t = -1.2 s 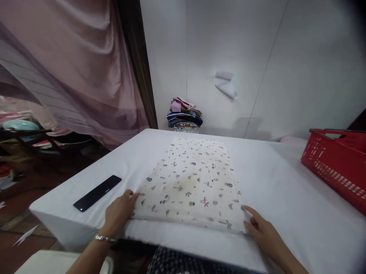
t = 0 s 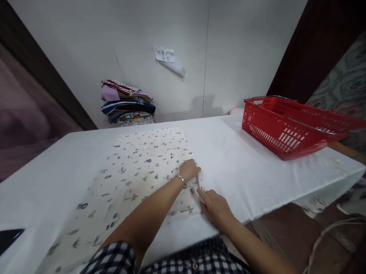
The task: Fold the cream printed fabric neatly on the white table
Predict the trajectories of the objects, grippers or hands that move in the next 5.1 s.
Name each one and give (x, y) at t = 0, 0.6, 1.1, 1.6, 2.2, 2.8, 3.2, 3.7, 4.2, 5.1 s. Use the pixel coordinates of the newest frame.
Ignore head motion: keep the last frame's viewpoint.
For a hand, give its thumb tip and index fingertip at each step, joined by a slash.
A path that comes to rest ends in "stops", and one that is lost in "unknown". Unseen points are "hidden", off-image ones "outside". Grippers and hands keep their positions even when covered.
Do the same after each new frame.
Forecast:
cream printed fabric: (137, 174) (139, 171) (139, 170) (140, 170) (140, 170) (140, 171) (140, 171) (140, 171) (141, 172) (146, 174)
left hand: (199, 168)/(195, 167) (192, 167)/(192, 167) (192, 164)/(192, 168) (191, 165)/(190, 163) (190, 165)/(190, 164) (190, 165)/(191, 164) (190, 165)/(191, 164) (190, 164)/(190, 160) (193, 164)/(193, 161) (193, 165)/(194, 166)
right hand: (204, 203)/(197, 191) (203, 171)/(200, 172) (195, 162)/(194, 165) (196, 160)/(196, 163) (196, 162)/(195, 162) (197, 161)/(196, 161) (196, 161)/(196, 162) (196, 161)/(195, 161) (196, 161)/(195, 157) (195, 164)/(195, 159)

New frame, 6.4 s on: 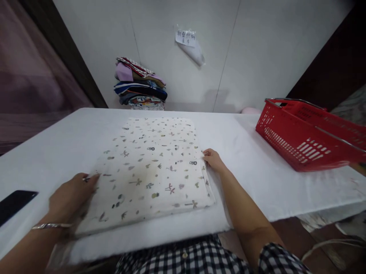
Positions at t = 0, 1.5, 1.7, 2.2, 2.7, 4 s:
left hand: (100, 173)/(94, 175) (204, 182)/(201, 182) (203, 182)/(201, 183) (201, 181)/(201, 179) (201, 181)/(202, 181) (192, 200)/(188, 181)
right hand: (204, 158)/(203, 154) (202, 158)/(203, 153) (203, 161)/(204, 156) (205, 173)/(204, 163) stops

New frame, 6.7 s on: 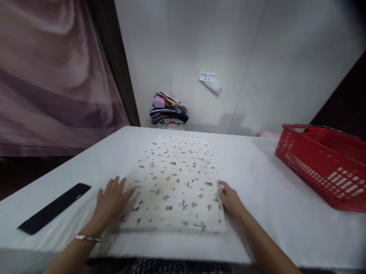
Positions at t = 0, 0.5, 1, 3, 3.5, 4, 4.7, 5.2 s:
left hand: (132, 187)/(128, 180) (217, 168)/(213, 169) (216, 167)/(211, 168) (212, 167)/(209, 167) (213, 164)/(211, 166) (215, 164)/(214, 163) (214, 164)/(216, 167) (213, 164)/(216, 169)

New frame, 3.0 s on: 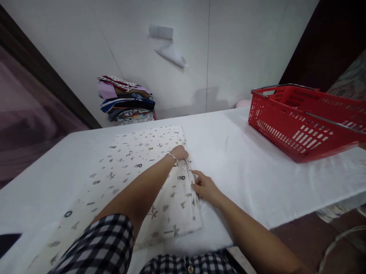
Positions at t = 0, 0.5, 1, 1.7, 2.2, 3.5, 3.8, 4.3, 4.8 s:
left hand: (186, 157)/(183, 158) (186, 154)/(185, 157) (187, 154)/(187, 152) (186, 154)/(189, 157) (184, 155)/(189, 159) (185, 158)/(185, 160) (186, 157)/(185, 160) (185, 156)/(187, 159) (188, 156)/(189, 159)

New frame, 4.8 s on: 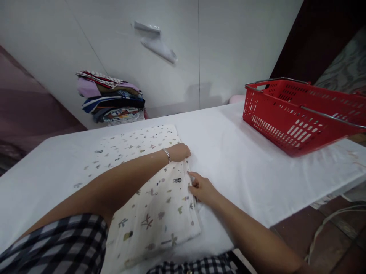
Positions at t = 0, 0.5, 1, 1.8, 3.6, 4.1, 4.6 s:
cream printed fabric: (128, 178) (125, 183) (122, 186) (129, 181) (130, 180) (130, 180) (125, 179)
left hand: (183, 156)/(184, 160) (183, 157)/(183, 158) (184, 165)/(184, 163) (181, 166)/(183, 165) stops
right hand: (190, 188)/(187, 174) (191, 189)/(187, 174) (194, 190)/(188, 177) (176, 141)/(179, 143) (173, 127)/(174, 128) (174, 128)/(176, 129) unknown

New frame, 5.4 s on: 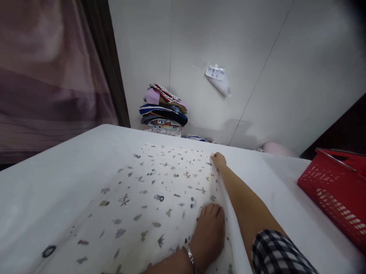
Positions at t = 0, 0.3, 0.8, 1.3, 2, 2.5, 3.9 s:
cream printed fabric: (154, 207) (156, 206) (145, 219) (149, 233) (151, 251) (153, 237) (148, 233)
left hand: (222, 223)/(227, 219) (222, 222)/(227, 217) (224, 225)/(224, 219) outside outside outside outside
right hand: (213, 156)/(214, 156) (212, 161)/(214, 156) (199, 178)/(203, 168) (197, 217)/(200, 199) outside/(195, 249) outside outside

